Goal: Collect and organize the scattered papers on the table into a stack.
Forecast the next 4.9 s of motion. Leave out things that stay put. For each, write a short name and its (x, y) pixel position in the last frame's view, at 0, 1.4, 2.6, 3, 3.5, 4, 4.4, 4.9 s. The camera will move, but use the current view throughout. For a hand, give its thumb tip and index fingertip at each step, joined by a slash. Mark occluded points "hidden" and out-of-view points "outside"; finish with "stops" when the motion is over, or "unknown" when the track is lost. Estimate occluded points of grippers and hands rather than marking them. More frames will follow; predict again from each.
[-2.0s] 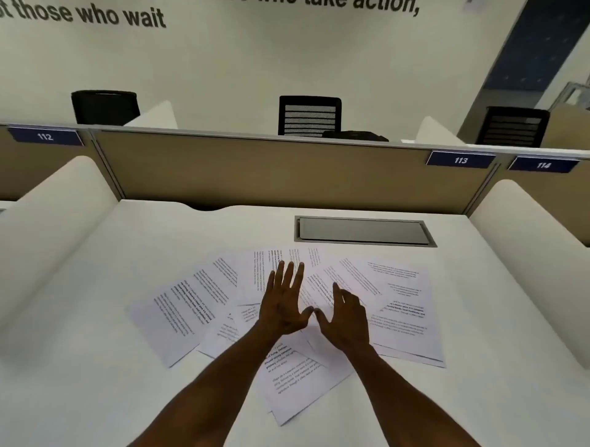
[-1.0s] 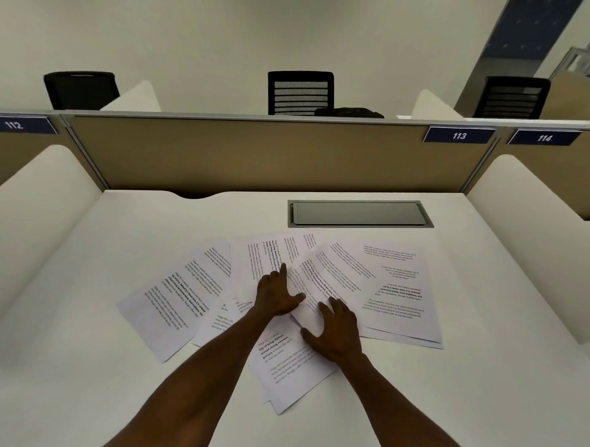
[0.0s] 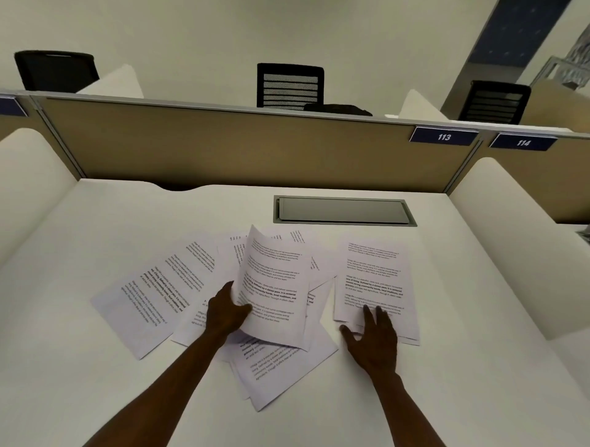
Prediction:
printed paper sheet: (274, 288) (311, 321) (333, 322) (333, 321) (333, 323) (346, 375) hidden hidden
printed paper sheet: (290, 240) (290, 240) (269, 259) (268, 256) (288, 240) (336, 310) (332, 314) (330, 318)
left hand: (254, 304)/(236, 285) (281, 315)/(280, 314) (262, 298)/(269, 269) (268, 295)/(278, 263) (271, 270)/(268, 235) (338, 354)/(346, 308) (354, 365)/(347, 314) (349, 376)/(351, 342)
right hand: (344, 327)/(368, 307) (272, 370)/(278, 357) (358, 335)/(363, 322) (360, 336)/(365, 324) (360, 336)/(367, 321) (373, 325)/(366, 322) (367, 318)/(370, 311) (354, 329)/(372, 318)

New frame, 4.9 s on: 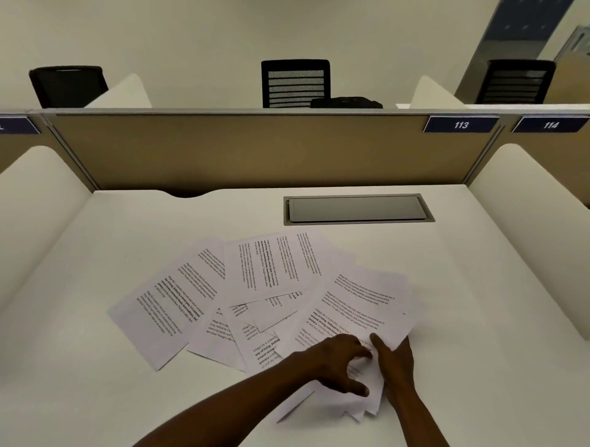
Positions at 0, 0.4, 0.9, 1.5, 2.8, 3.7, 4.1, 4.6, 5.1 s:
printed paper sheet: (346, 324) (355, 334) (358, 329) (356, 328) (396, 331) (401, 326) stops
stack of printed papers: (273, 263) (277, 259) (280, 263) (302, 258) (288, 276) (299, 306) (322, 300) (311, 299) (311, 299)
left hand: (368, 386)/(369, 349) (294, 287)/(288, 263) (282, 295)/(289, 266) (307, 288)/(312, 273) (294, 319)/(298, 291) (320, 349)/(319, 325) (278, 301)/(260, 283) (290, 285)/(258, 275) (300, 291)/(276, 288)
right hand: (372, 335)/(391, 322) (382, 341)/(393, 325) (383, 344)/(394, 329) (381, 337)/(390, 324) (435, 326)/(460, 311) (314, 321)/(322, 296) (350, 298)/(357, 281) (332, 305)/(341, 288) (331, 305)/(342, 288)

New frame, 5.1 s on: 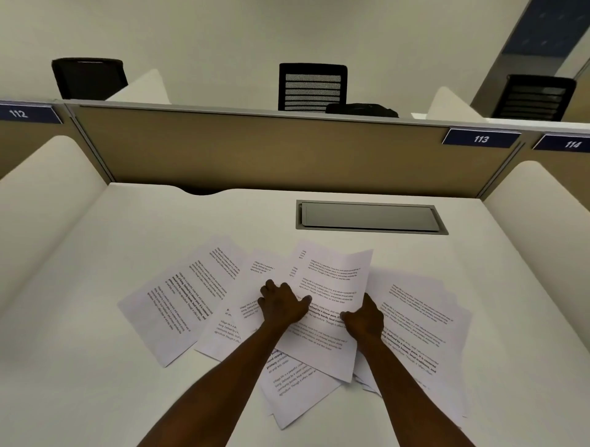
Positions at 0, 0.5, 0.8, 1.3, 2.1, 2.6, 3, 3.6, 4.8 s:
stack of printed papers: (323, 306) (328, 308) (327, 308) (332, 298) (309, 336) (297, 341) (304, 336) (279, 317) (280, 329)
left hand: (311, 297)/(286, 292) (322, 288)/(286, 262) (309, 291)/(298, 284) (304, 302)/(304, 277) (286, 339)/(268, 334) (274, 327)/(247, 316) (279, 329)/(266, 297) (257, 296)/(254, 280) (269, 323)/(257, 292)
right hand: (341, 313)/(353, 296) (339, 315)/(352, 299) (343, 309)/(351, 293) (348, 293)/(356, 282) (339, 323)/(331, 307) (327, 326)/(328, 311) (322, 320)/(328, 307) (304, 324)/(313, 309) (283, 332)/(307, 316)

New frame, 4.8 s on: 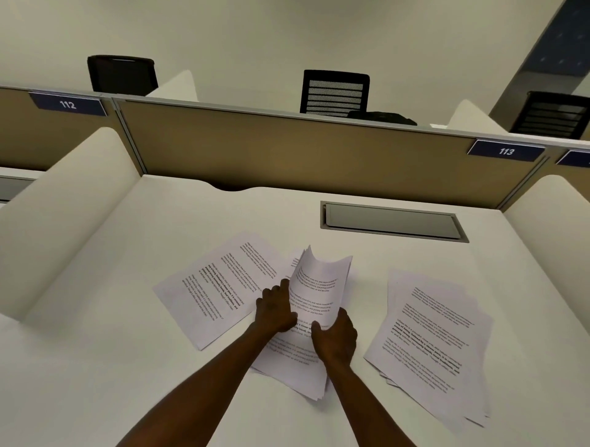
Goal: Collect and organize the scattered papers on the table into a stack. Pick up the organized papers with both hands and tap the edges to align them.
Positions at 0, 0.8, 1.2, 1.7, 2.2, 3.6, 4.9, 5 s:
stack of printed papers: (309, 321) (311, 326) (319, 315) (279, 317) (269, 314) (304, 282) (310, 300) (309, 298)
printed paper sheet: (219, 288) (219, 288) (218, 289) (230, 280) (231, 276) hidden hidden hidden
left hand: (298, 314)/(286, 285) (293, 313)/(280, 286) (254, 278)/(241, 266) (212, 303)/(204, 289) (217, 297)/(204, 284) (269, 289)/(265, 265) (283, 314)/(284, 292) (284, 308)/(281, 290)
right hand: (312, 324)/(334, 311) (336, 319)/(346, 304) (351, 317)/(359, 299) (309, 319)/(313, 301) (301, 311)/(308, 296) (332, 285)/(337, 268) (335, 301)/(360, 273) (335, 300)/(349, 275)

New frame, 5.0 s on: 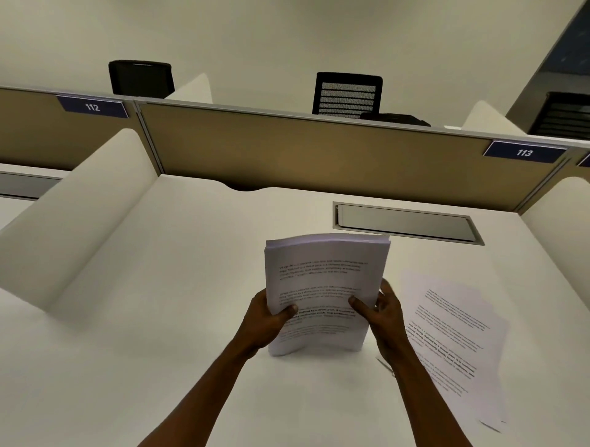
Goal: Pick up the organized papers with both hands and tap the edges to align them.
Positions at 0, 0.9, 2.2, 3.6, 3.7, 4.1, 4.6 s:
stack of printed papers: (323, 295) (346, 294) (448, 336) (426, 321) (411, 313) (362, 303) (327, 281)
left hand: (298, 305)/(295, 287) (320, 302)/(317, 292) (429, 331)/(401, 308) (390, 288)/(372, 282) (383, 288)/(377, 282) (338, 282)/(334, 266) (304, 274)/(297, 252)
right hand: (348, 298)/(363, 274) (366, 312)/(373, 302) (466, 350)/(496, 348) (453, 320)/(464, 297) (442, 315)/(452, 291) (398, 299)/(406, 272) (355, 287)/(364, 272)

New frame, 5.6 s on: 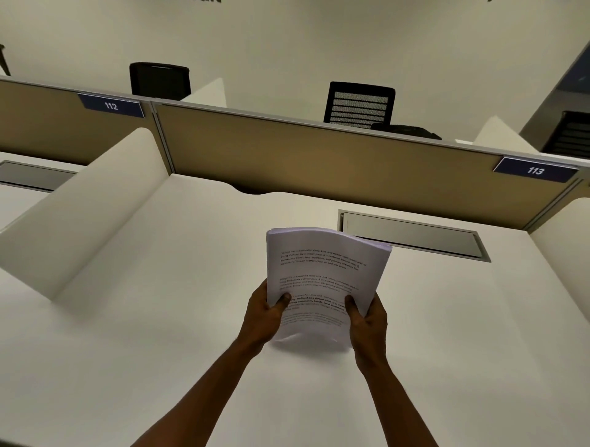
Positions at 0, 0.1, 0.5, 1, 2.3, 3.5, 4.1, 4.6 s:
stack of printed papers: (321, 286) (319, 286) (312, 285) (304, 284) (295, 302) (299, 298) (292, 276) (288, 286)
left hand: (288, 293)/(287, 274) (285, 291)/(283, 272) (278, 296)/(275, 280) (276, 295)/(256, 275) (244, 296)/(246, 288) (279, 282)/(285, 244) (256, 268)/(263, 266) (253, 284)/(259, 278)
right hand: (348, 297)/(354, 283) (345, 297)/(351, 283) (335, 304)/(345, 289) (341, 287)/(339, 282) (328, 313)/(334, 297) (339, 285)/(336, 286) (312, 294)/(318, 267) (308, 300)/(312, 287)

